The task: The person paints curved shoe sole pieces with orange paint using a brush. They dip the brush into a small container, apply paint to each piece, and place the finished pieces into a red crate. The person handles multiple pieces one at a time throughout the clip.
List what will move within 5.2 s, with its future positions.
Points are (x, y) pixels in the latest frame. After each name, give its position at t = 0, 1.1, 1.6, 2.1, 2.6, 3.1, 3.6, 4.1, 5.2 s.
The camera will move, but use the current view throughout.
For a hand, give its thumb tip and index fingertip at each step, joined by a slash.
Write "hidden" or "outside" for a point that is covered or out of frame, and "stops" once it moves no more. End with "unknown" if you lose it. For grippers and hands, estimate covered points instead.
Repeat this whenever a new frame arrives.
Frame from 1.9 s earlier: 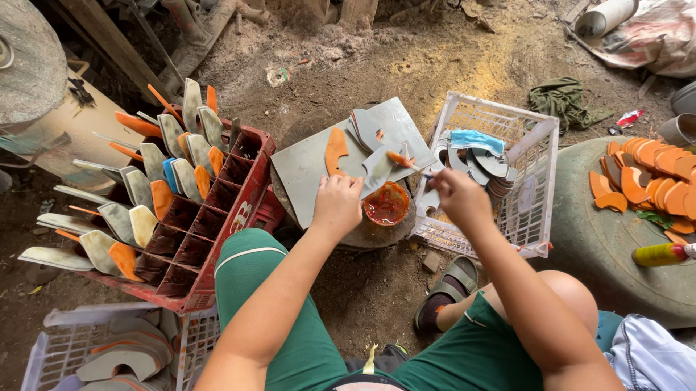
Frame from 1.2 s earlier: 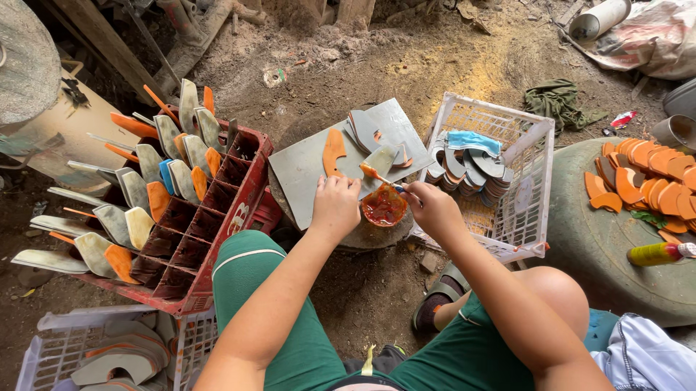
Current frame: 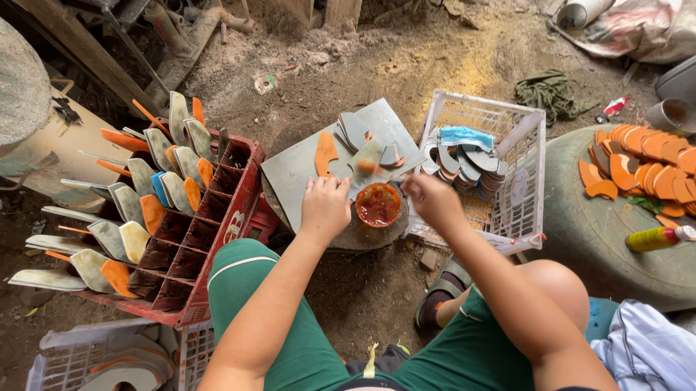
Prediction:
small paintbrush with orange-coated bristles: (389, 177) (406, 164) (419, 152) (388, 184) (389, 179) (373, 198) (396, 167) (408, 166) (390, 197)
curved grey sole piece: (364, 166) (363, 166) (365, 166) (354, 163) (354, 164) (355, 166) (363, 172) (357, 168) (338, 187)
left hand: (350, 204)/(348, 181) (349, 204)/(348, 179) (349, 204)/(349, 181) (343, 200)/(338, 185) (346, 201)/(340, 183) (344, 202)/(342, 187) (347, 207)/(347, 191) (344, 204)/(344, 182) (329, 195)/(344, 187)
right hand: (405, 187)/(405, 185) (417, 179)/(420, 177) (427, 164)/(432, 160) (401, 193)/(403, 191) (400, 194)/(401, 191) (393, 205)/(396, 202) (407, 185)/(407, 181) (417, 181)/(420, 175) (398, 202)/(407, 199)

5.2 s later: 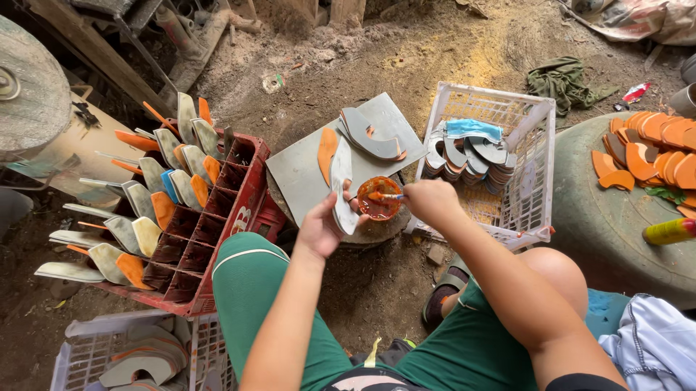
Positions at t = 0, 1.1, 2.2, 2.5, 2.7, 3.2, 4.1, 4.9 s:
small paintbrush with orange-coated bristles: (394, 197) (396, 183) (381, 198) (396, 187) (406, 170) (408, 173) (393, 183) (405, 190)
curved grey sole piece: (341, 187) (353, 204) (346, 200) (349, 202) (358, 202) stops
left hand: (332, 194)/(347, 186) (338, 212)/(358, 208) (327, 206)/(351, 202) (331, 207)/(354, 205) (338, 209)/(360, 208) stops
right hand: (401, 201)/(410, 198) (402, 202)/(406, 198) (401, 204)/(404, 199) (403, 197)/(407, 195) (415, 182)/(421, 177) (418, 185)/(422, 178) (402, 194)/(408, 190) (418, 197)/(414, 188)

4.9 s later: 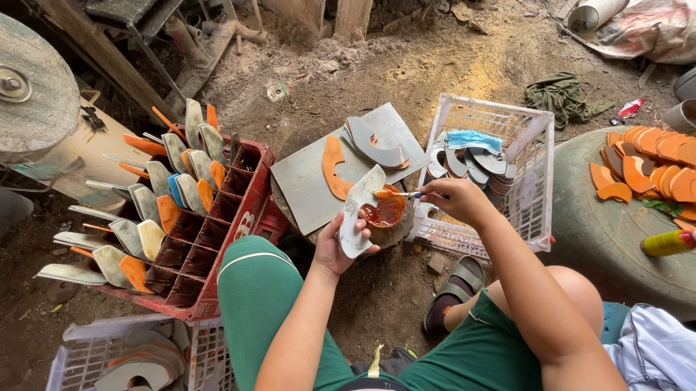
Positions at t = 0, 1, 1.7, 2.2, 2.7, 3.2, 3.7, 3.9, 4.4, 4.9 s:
small paintbrush with orange-coated bristles: (407, 194) (413, 175) (408, 175) (420, 159) (410, 166) (416, 166) (401, 160) (406, 155) stops
curved grey sole piece: (357, 210) (349, 197) (353, 200) (376, 204) (386, 215) (376, 201) (388, 201) stops
left hand: (340, 212)/(361, 213) (337, 212)/(357, 206) (365, 222)/(397, 227) (349, 234)/(358, 186) (353, 230)/(376, 200) (345, 231)/(354, 202) (360, 232)/(366, 201) (365, 239)/(369, 200) (370, 238)/(373, 196) (368, 234)/(371, 199)
right hand: (420, 202)/(416, 193) (412, 192)/(407, 202) (397, 201)/(396, 204) (414, 190)/(412, 197) (410, 190)/(410, 199) (420, 182)/(428, 197) (403, 178)/(400, 186) (404, 178)/(403, 186) stops

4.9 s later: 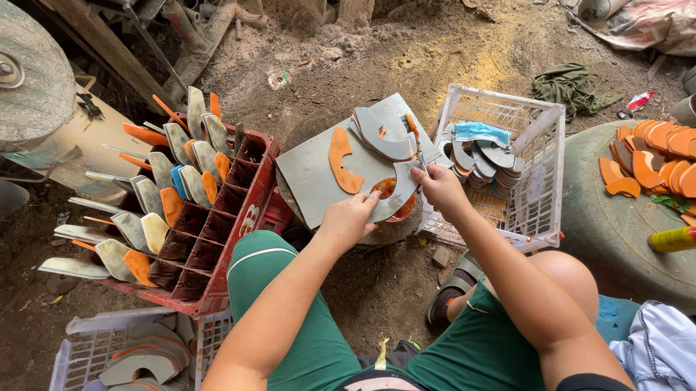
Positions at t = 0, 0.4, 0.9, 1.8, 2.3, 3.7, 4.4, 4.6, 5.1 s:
small paintbrush with orange-coated bristles: (419, 147) (418, 154) (409, 200) (399, 206) (425, 194) (465, 161) (394, 197) (409, 180) (392, 199)
curved grey sole piece: (400, 194) (376, 180) (368, 175) (386, 172) (382, 168) (368, 159) (376, 164) stops
left hand: (374, 228)/(377, 193) (358, 220)/(356, 186) (355, 214)/(348, 187) (367, 212)/(365, 181) (362, 206)/(359, 173) (352, 200)/(347, 168) (361, 205)/(355, 172) stops
right hand: (415, 170)/(415, 182) (424, 171)/(426, 175) (419, 207)/(418, 202) (419, 209)/(417, 204) (433, 203)/(431, 198) (484, 181)/(487, 169) (413, 207)/(408, 199) (422, 194)/(417, 187) (413, 207)/(410, 199)

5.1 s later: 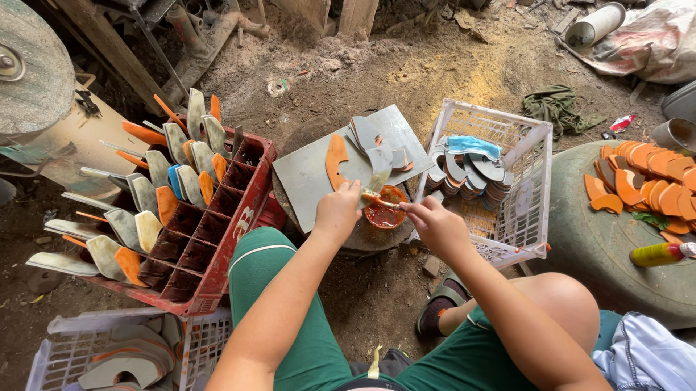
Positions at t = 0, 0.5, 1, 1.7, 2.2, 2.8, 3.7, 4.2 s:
small paintbrush with orange-coated bristles: (391, 205) (421, 179) (407, 191) (420, 181) (422, 192) (426, 189) (402, 205) (435, 182)
curved grey sole piece: (378, 174) (382, 185) (382, 202) (387, 203) (380, 198) (385, 208) (349, 190) (349, 200)
left hand: (358, 213)/(356, 181) (346, 218)/(356, 187) (342, 226)/(358, 199) (344, 228)/(360, 201) (339, 227)/(354, 197) (338, 226)/(357, 203) (347, 207)/(358, 195) (340, 215)/(360, 204)
right hand: (412, 214)/(409, 206) (431, 196)/(429, 188) (425, 200)/(423, 193) (435, 195)/(432, 187) (434, 205)/(431, 195) (433, 202)/(430, 194) (410, 211)/(413, 208) (444, 197)/(443, 183)

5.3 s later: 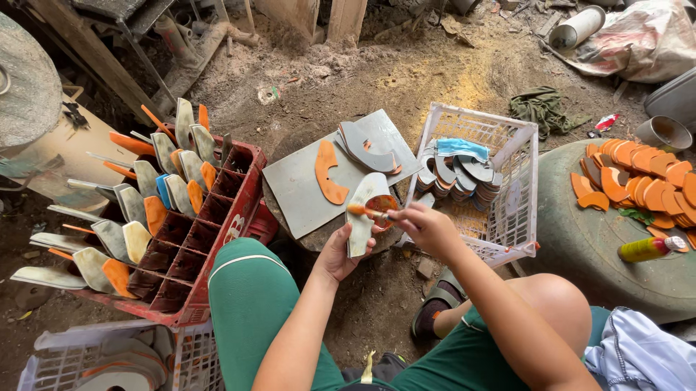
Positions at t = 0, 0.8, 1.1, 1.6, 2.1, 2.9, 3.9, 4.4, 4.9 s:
small paintbrush with orange-coated bristles: (381, 215) (404, 190) (396, 192) (400, 206) (408, 192) (379, 207) (399, 201) (404, 190) (411, 202)
curved grey sole piece: (360, 212) (359, 210) (360, 210) (344, 208) (345, 212) (358, 214) (348, 211) (354, 214) (348, 208)
left hand: (346, 220)/(370, 217) (353, 229)/(371, 216) (354, 232)/(371, 218) (338, 227)/(355, 214) (338, 229)/(356, 217) (350, 231)/(369, 219) (336, 228)/(359, 216) (339, 231)/(365, 221) (336, 226)/(359, 213)
right hand: (403, 218)/(398, 209) (405, 208)/(405, 200) (398, 208)/(398, 200) (407, 213)/(408, 210) (418, 207)/(416, 193) (395, 218)/(394, 209) (407, 211)/(406, 199) (414, 200)/(415, 195) (420, 211)/(419, 201)

